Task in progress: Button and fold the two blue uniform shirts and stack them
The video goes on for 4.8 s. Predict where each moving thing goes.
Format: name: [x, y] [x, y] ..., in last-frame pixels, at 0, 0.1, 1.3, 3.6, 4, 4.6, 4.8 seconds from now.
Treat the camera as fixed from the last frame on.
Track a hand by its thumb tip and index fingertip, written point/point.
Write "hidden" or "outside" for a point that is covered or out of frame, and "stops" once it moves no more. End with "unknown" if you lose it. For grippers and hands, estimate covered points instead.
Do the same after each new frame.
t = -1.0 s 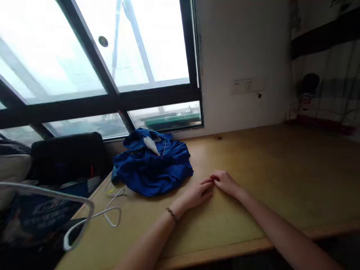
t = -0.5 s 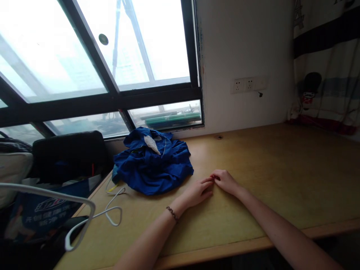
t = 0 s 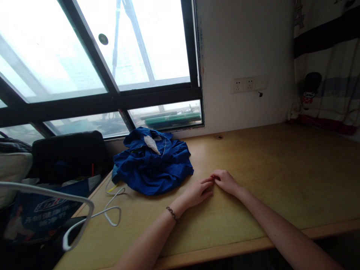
dark blue shirt with reflective stripes: [155, 164] [155, 164] [157, 163] [236, 206] [233, 204] [230, 204] [229, 204]
left hand: [213, 193]/[217, 184] [213, 193]/[217, 184] [174, 152]/[164, 142] [183, 201]/[190, 196] [213, 175]/[210, 167] [202, 173]/[198, 164] unknown

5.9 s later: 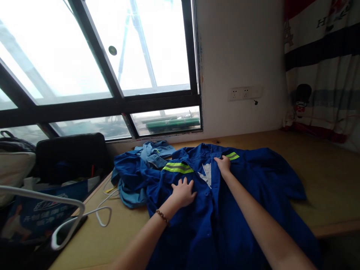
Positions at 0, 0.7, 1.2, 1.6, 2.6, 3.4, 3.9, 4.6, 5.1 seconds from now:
dark blue shirt with reflective stripes: [219, 206] [217, 198] [216, 198] stops
left hand: [196, 192]/[193, 181] [195, 159]/[198, 155] [201, 170]/[202, 170] [200, 171]/[202, 165] [199, 167]/[199, 165] [201, 167]/[200, 166] [201, 166]/[200, 166] [199, 166]/[195, 165] [199, 165]/[194, 163]
right hand: [215, 159]/[216, 160] [204, 168]/[204, 169] [209, 159]/[207, 161] [205, 172]/[202, 171] [208, 164]/[204, 162] [204, 164]/[203, 163] [205, 162]/[202, 165] [198, 172]/[201, 166] [200, 174]/[201, 164]

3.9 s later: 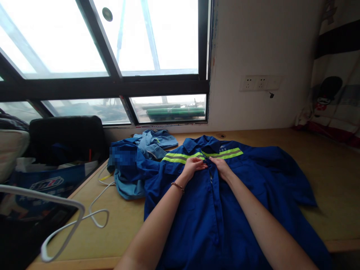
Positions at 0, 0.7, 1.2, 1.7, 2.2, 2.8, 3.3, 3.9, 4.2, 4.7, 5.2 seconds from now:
left hand: [205, 162]/[203, 162] [202, 161]/[198, 160] [203, 161]/[197, 157] [206, 153]/[203, 149] [207, 167]/[209, 155] [207, 181]/[207, 177] [211, 175]/[207, 174] [208, 167]/[206, 167] [209, 168]/[206, 169] [205, 166]/[201, 166] [206, 168]/[200, 163]
right hand: [209, 158]/[206, 160] [201, 167]/[204, 161] [203, 170]/[205, 159] [209, 178]/[209, 173] [212, 178]/[212, 174] [214, 183]/[213, 182] [211, 173]/[212, 177] [208, 167]/[207, 168] [209, 170]/[209, 172] [207, 170]/[209, 166] [208, 171]/[211, 168]

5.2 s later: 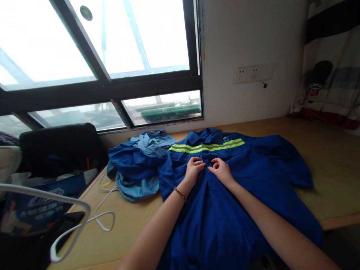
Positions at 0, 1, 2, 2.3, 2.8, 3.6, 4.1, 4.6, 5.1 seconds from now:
dark blue shirt with reflective stripes: [220, 191] [228, 189] [226, 192] [226, 192] [226, 192] [226, 192] [226, 192] [228, 183] [232, 181]
left hand: [206, 164]/[200, 159] [206, 167]/[205, 155] [212, 177]/[210, 174] [210, 175]/[208, 171] [209, 172]/[206, 170] [206, 175]/[201, 173] [208, 177]/[200, 173] [206, 161]/[202, 160] [208, 161]/[209, 161]
right hand: [209, 167]/[211, 163] [222, 178]/[212, 172] [220, 176]/[212, 172] [219, 173]/[212, 171] [212, 174]/[213, 174] [209, 179]/[210, 173] [209, 179]/[210, 175] [213, 188]/[217, 173] [218, 171]/[218, 168]

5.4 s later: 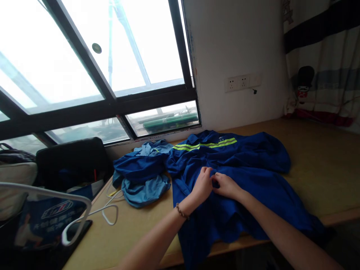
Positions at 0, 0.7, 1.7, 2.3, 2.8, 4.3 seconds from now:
dark blue shirt with reflective stripes: [228, 183] [224, 188] stops
left hand: [209, 179]/[214, 171] [205, 189]/[211, 186] [211, 192]/[209, 175] [210, 191]/[209, 187] [210, 186]/[208, 186] [208, 185]/[206, 178]
right hand: [215, 189]/[211, 183] [215, 183]/[215, 184] [214, 187]/[214, 188] [219, 187]/[215, 181] [221, 178]/[214, 178] [219, 180]/[212, 180]

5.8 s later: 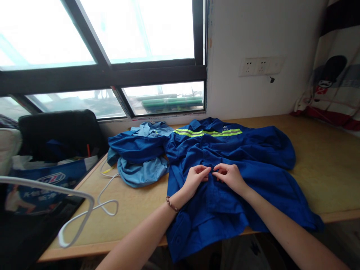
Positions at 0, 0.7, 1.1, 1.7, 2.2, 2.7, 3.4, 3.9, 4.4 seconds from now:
dark blue shirt with reflective stripes: [228, 178] [228, 178] [228, 178] [228, 178] [228, 178] [228, 180] [231, 163] stops
left hand: [211, 169]/[211, 172] [210, 172]/[204, 170] [209, 173]/[203, 167] [210, 173]/[203, 167] [210, 173]/[205, 166] [212, 172]/[212, 165] [216, 166]/[217, 157] [216, 172]/[215, 154] [223, 185]/[221, 179]
right hand: [213, 174]/[213, 172] [212, 176]/[211, 170] [211, 175]/[211, 168] [213, 168]/[213, 176] [215, 170]/[209, 166] [211, 205]/[206, 190] [217, 174]/[215, 165] [231, 156]/[232, 156] [226, 157]/[227, 156]

